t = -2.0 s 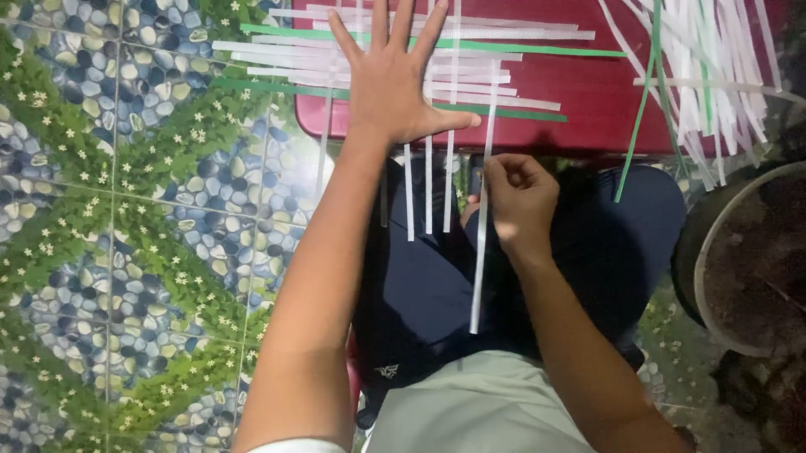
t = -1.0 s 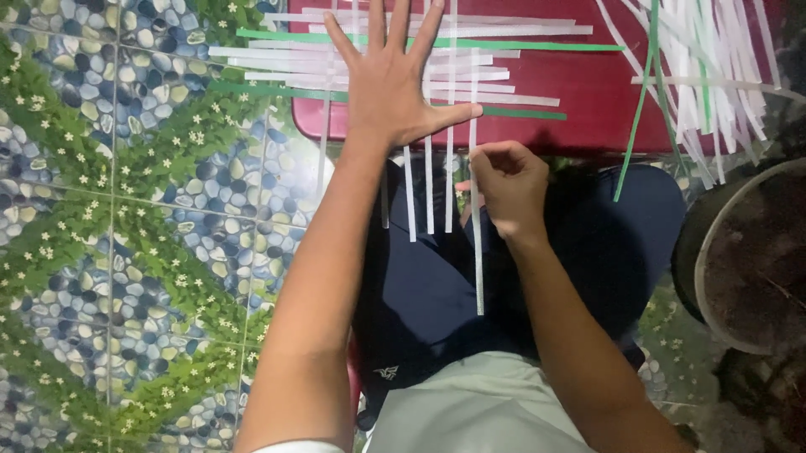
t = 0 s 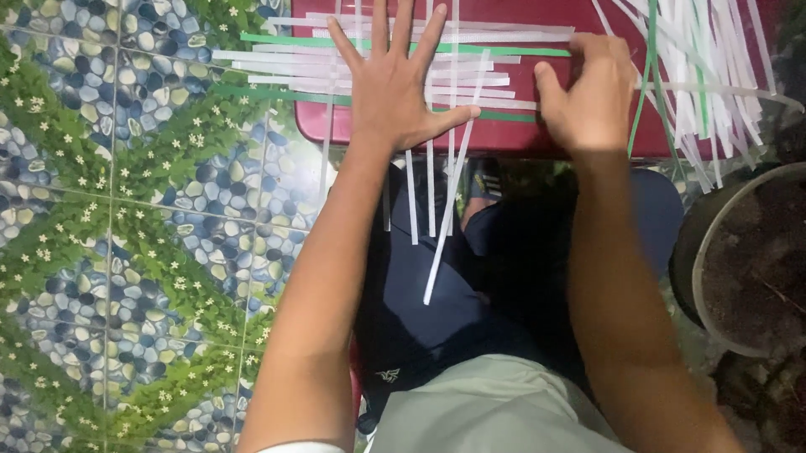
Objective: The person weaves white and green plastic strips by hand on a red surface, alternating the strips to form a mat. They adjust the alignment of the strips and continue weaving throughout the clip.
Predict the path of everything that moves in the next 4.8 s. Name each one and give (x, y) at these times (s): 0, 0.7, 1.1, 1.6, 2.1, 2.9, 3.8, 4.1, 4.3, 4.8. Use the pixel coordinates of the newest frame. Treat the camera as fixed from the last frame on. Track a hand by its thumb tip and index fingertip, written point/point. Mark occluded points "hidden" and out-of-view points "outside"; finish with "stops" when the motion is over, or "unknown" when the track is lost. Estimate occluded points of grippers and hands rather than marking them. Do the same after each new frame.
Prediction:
right hand: (544, 66)/(568, 48) (533, 55)/(537, 42) (510, 45)/(520, 44) (499, 48)/(520, 49) (497, 51)/(517, 44) (501, 58)/(507, 39) (501, 57)/(504, 38) (489, 95)/(500, 37) (486, 96)/(496, 37) (493, 120)/(513, 133)

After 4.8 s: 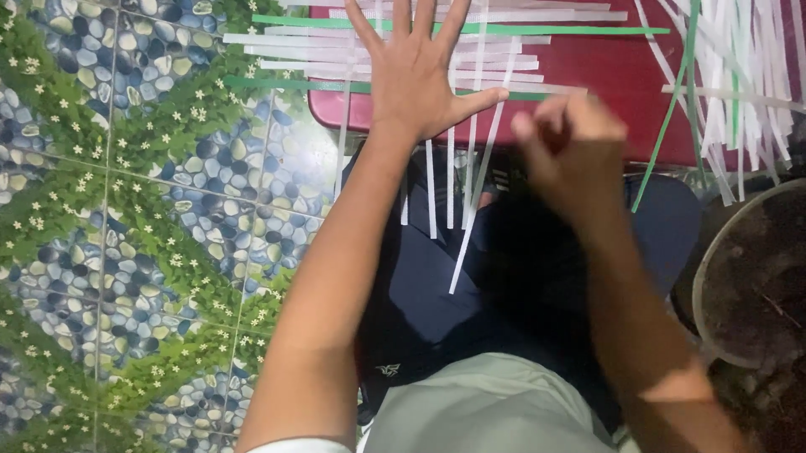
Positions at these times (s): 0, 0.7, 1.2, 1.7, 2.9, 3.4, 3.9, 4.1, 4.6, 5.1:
white plastic strip: (485, 162) (493, 162) (489, 160) (485, 151) (486, 150) (486, 149) (485, 148) (484, 146) (488, 146) hidden
right hand: (521, 116)/(540, 130) (485, 187)/(483, 190) (480, 184)/(480, 185) (550, 103)/(551, 91) (550, 20)/(553, 20) (548, 0)/(547, 2) (548, 3)/(544, 4) (554, 3)/(547, 3) (542, 10)/outside unknown

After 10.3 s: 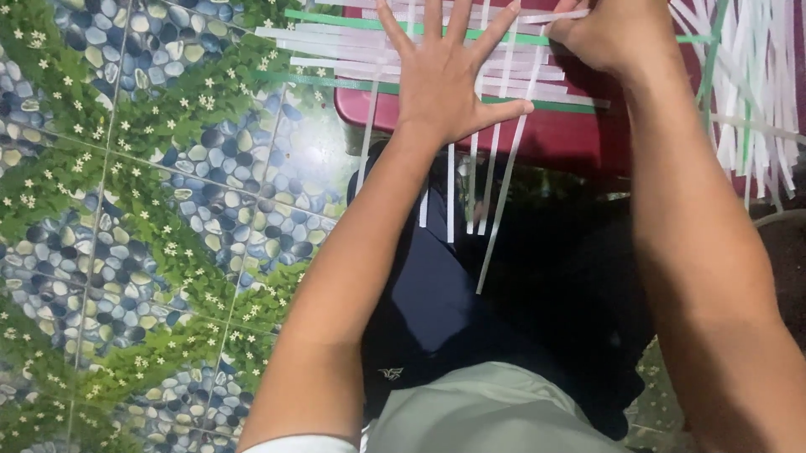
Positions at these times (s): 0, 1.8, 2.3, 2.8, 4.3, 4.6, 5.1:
white plastic strip: (513, 156) hidden (533, 152) (531, 152) (531, 148) (528, 152) (533, 155)

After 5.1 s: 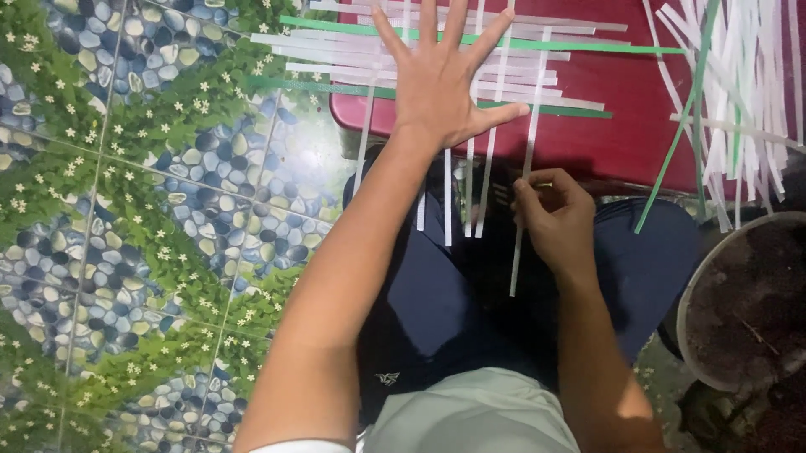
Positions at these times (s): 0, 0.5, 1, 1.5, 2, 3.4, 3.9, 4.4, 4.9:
white plastic strip: (529, 160) (530, 161) (529, 159) (530, 157) (527, 156) (520, 116) (524, 114) (514, 109) (517, 100)
woven mat of white and green strips: (441, 67) (444, 70) (446, 72) (440, 75) (437, 76) (434, 76) (437, 77) (435, 76) (431, 81)
left hand: (534, 108)/(517, 4) (533, 113)/(521, 4) (534, 111)/(522, 11) (531, 108)/(504, 15) (531, 105)/(491, 10) (519, 73)/(491, 10) (497, 70)/(494, 11) (492, 66)/(492, 7) unknown
right hand: (518, 184)/(520, 188) (521, 181)/(523, 190) (522, 181)/(524, 187) (518, 179)/(521, 185) (517, 179)/(518, 184) (521, 129)/(523, 142) (534, 137)/(546, 48) (526, 124)/(515, 27) (523, 124)/(516, 15)

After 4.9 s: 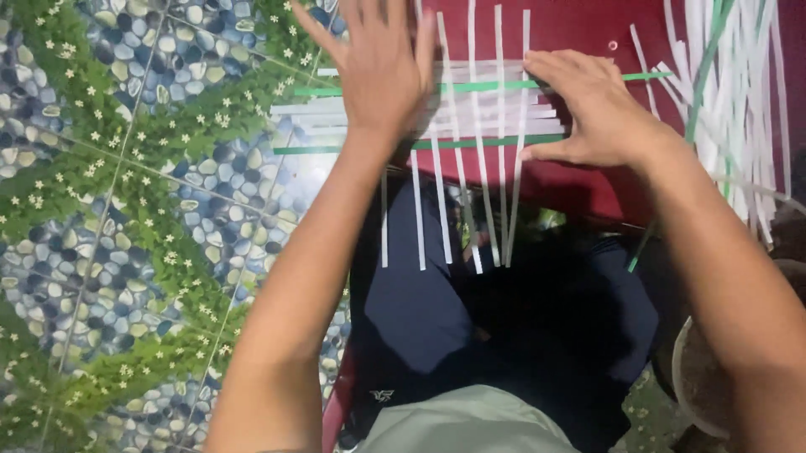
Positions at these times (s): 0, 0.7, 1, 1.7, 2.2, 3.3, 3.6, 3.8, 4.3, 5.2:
white plastic strip: (521, 138) (513, 134) (513, 131) (545, 144) (548, 142) stops
woven mat of white and green strips: (443, 116) (441, 117) (437, 115) (481, 106) stops
right hand: (527, 161)/(524, 63) (519, 155)/(499, 63) (520, 155)/(507, 57) (553, 153)/(556, 83) (556, 152)/(556, 82) (541, 168)/(538, 76) (532, 166)/(530, 72) (527, 164)/(528, 68) (521, 165)/(528, 62) (547, 133)/(528, 114)

